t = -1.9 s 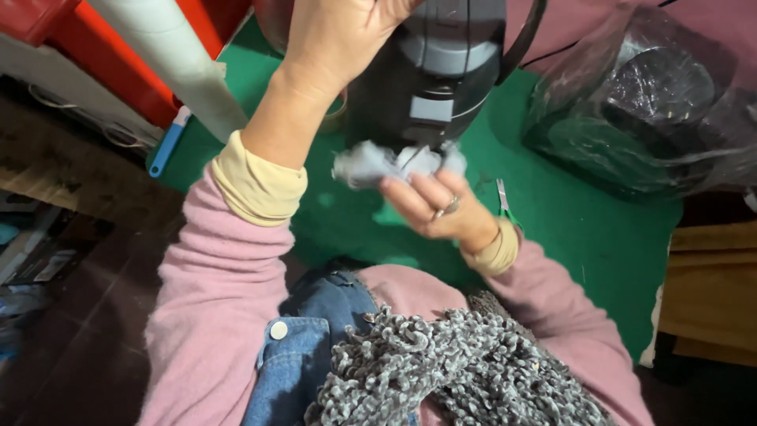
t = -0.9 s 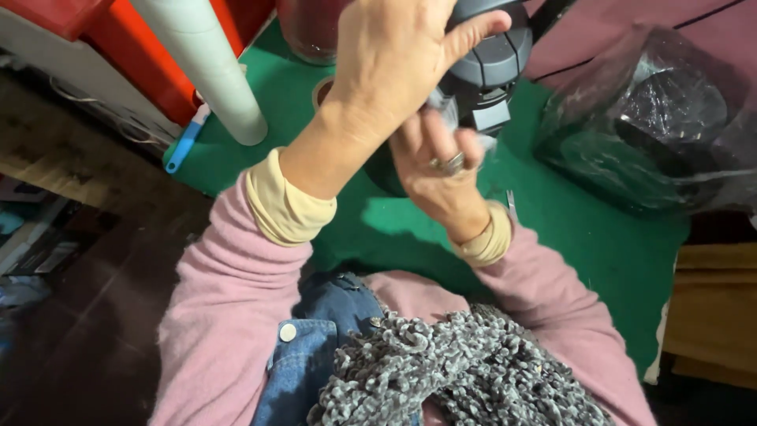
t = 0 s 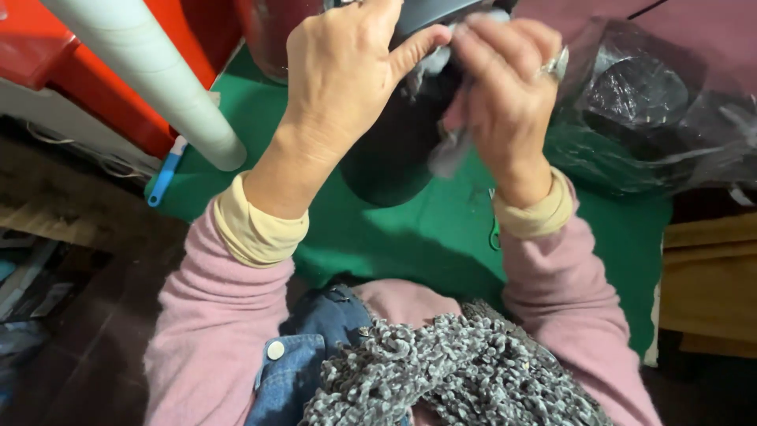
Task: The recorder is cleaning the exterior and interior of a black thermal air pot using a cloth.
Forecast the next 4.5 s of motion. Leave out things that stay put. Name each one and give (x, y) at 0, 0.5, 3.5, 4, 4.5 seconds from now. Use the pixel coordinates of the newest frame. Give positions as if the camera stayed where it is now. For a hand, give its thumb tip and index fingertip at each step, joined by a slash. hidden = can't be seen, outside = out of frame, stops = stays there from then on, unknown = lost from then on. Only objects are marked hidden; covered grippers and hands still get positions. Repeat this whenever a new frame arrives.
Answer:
black thermal air pot: (408, 106) (415, 97) (422, 93) (415, 82) (407, 71)
light grey cleaning cloth: (452, 89) (493, 111) (403, 41) (346, 130) (358, 160)
left hand: (445, 35)/(393, 16) (446, 31)/outside outside unknown
right hand: (470, 68)/(460, 30) (525, 108)/(511, 79) (349, 94)/(339, 68) (346, 187)/(317, 171) (355, 199)/(344, 192)

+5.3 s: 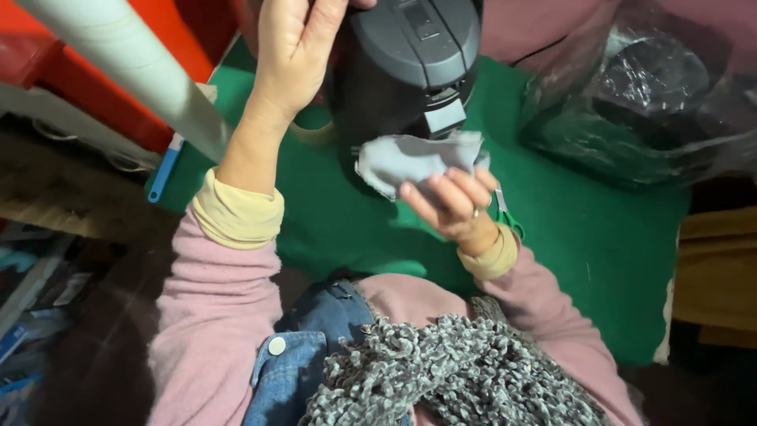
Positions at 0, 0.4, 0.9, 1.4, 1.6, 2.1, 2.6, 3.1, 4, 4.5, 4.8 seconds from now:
black thermal air pot: (402, 80) (407, 89) (395, 91) (382, 92) (364, 129) (363, 166) (353, 175) (361, 185) (373, 188) stops
light grey cleaning cloth: (416, 160) (470, 145) (457, 144) (463, 135) (488, 123) (419, 166) (331, 175) (389, 100) (360, 121) (379, 111) (408, 97)
right hand: (407, 187)/(395, 190) (483, 132)/(484, 116) (465, 135)/(468, 118) (486, 129)/(489, 112) (505, 131)/(513, 113) (419, 200)/(417, 195) (342, 201)/(331, 173) (376, 127)/(372, 107) (366, 136)/(360, 115) (359, 153)/(351, 135) (406, 121)/(397, 114)

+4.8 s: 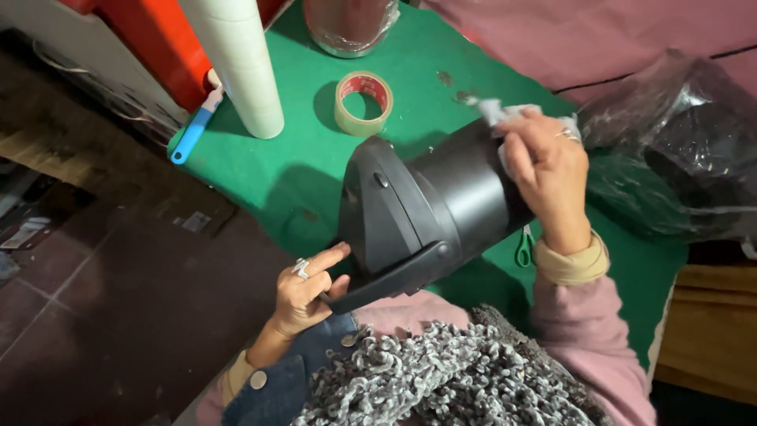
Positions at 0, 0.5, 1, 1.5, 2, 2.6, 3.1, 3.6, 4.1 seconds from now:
black thermal air pot: (444, 201) (465, 196) (451, 207) (454, 214) (459, 203) (458, 209) (457, 208) (459, 209) (442, 195)
light grey cleaning cloth: (511, 121) (389, 223) (385, 138) (412, 150) (457, 204) (497, 212) (539, 129) (530, 125) (526, 127)
left hand: (347, 274)/(318, 292) (364, 287)/(318, 293) (362, 287)/(315, 294) (362, 289)/(317, 291) (364, 290)/(319, 293) (365, 288)/(326, 293) (362, 285)/(326, 292) (360, 282)/(328, 290) (351, 267)/(311, 272)
right hand: (501, 144)/(495, 135) (407, 268)/(392, 256) (407, 166)/(398, 141) (423, 172)/(415, 162) (467, 256)/(454, 225) (477, 233)/(497, 207) (521, 129)/(532, 120) (519, 125)/(518, 116) (535, 134)/(534, 122)

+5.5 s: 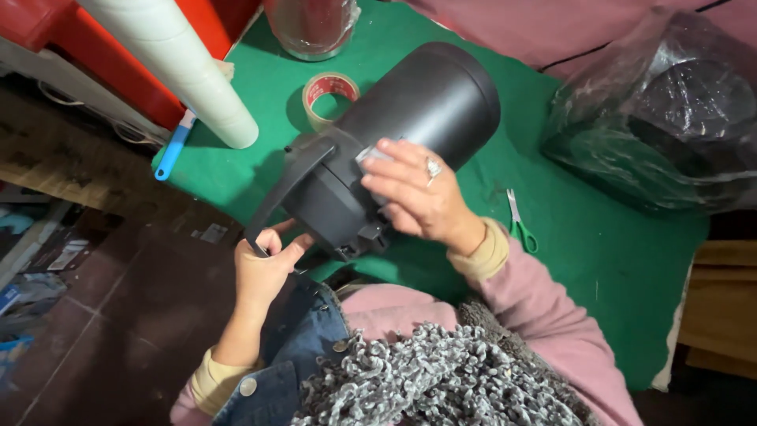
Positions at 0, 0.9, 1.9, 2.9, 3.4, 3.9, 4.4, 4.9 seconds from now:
black thermal air pot: (393, 140) (382, 131) (379, 146) (370, 122) (373, 123) (382, 120) (391, 143) (379, 142)
light grey cleaning cloth: (374, 159) (481, 110) (495, 115) (484, 117) (481, 122) (489, 122) (504, 110) (406, 185)
left hand: (306, 239)/(272, 264) (298, 216)/(267, 245) (252, 205)/(241, 232) (241, 176)/(230, 215) (301, 244)/(206, 174) (313, 220)/(261, 234) (298, 228)/(259, 239) (304, 236)/(275, 239)
right hand: (386, 200)/(370, 180) (480, 109)/(486, 76) (526, 89)/(507, 76) (496, 96)/(492, 83) (496, 94)/(486, 84) (505, 93)/(497, 85) (521, 81)/(515, 76) (395, 215)/(426, 185)

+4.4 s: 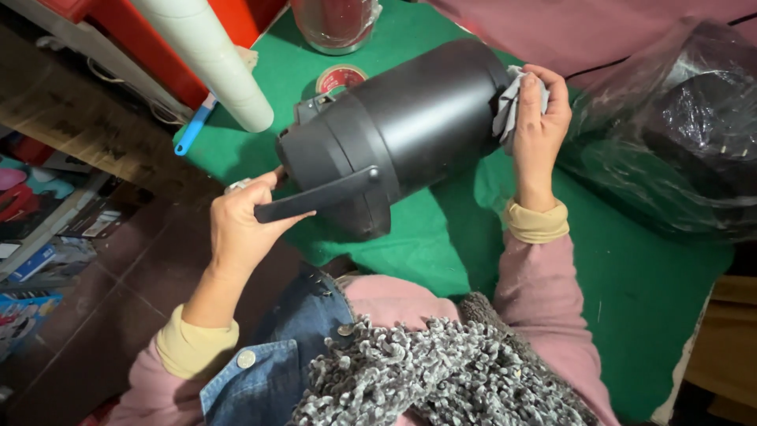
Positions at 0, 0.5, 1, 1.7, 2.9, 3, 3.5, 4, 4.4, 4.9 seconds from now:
black thermal air pot: (396, 130) (385, 130) (385, 139) (380, 138) (389, 133) (386, 135) (387, 131) (382, 126) stops
light grey cleaning cloth: (511, 106) (406, 168) (439, 123) (454, 104) (423, 178) (420, 176) (417, 141) (408, 195) (383, 201) (386, 209)
left hand: (301, 207)/(262, 213) (305, 216)/(278, 216) (313, 229)/(270, 238) (314, 225)/(275, 233) (311, 221)/(285, 220) (311, 220)/(286, 215) (311, 216)/(286, 206) (307, 210)/(283, 197) (308, 208)/(283, 196) (307, 214)/(289, 205)
right hand: (529, 78)/(524, 73) (394, 198)/(425, 168) (440, 138)/(434, 120) (456, 119)/(459, 96) (415, 207)/(400, 197) (416, 205)/(400, 195) (415, 165)/(402, 146) (407, 219)/(392, 207) (378, 228)/(364, 220) (387, 234)/(371, 219)

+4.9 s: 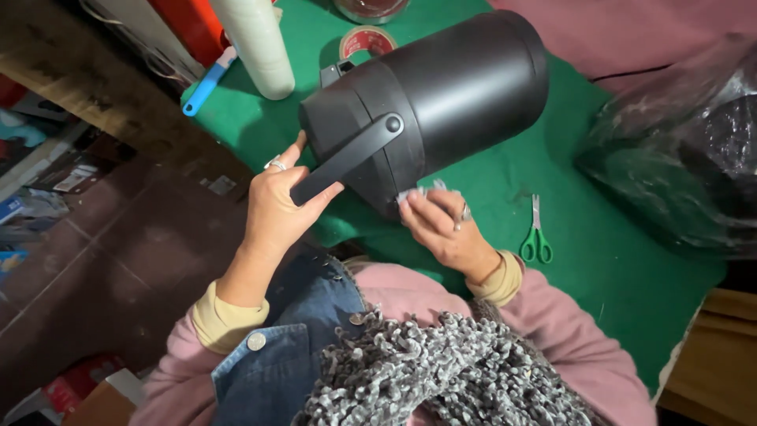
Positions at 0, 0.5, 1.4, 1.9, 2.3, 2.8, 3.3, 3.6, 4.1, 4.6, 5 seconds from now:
light grey cleaning cloth: (420, 194) (398, 141) (360, 219) (384, 167) (335, 216) (362, 150) (421, 111) (428, 118) (407, 170) (408, 148) (491, 94)
left hand: (337, 191)/(318, 179) (334, 180)/(319, 169) (338, 182)/(324, 169) (346, 185)/(335, 182) (348, 187)/(337, 181) (341, 190)/(330, 179) (345, 184)/(325, 174) (347, 191)/(318, 172) (345, 183)/(310, 140) (347, 184)/(318, 163) (346, 177)/(327, 164)
right hand: (416, 220)/(405, 203) (368, 189)/(357, 165) (356, 233)/(340, 212) (387, 153)/(402, 152) (333, 250)/(325, 238) (333, 197)/(317, 171) (419, 119)/(413, 98) (431, 147)/(421, 112) (372, 204)/(355, 173) (406, 170)/(399, 156) (492, 103)/(488, 86)

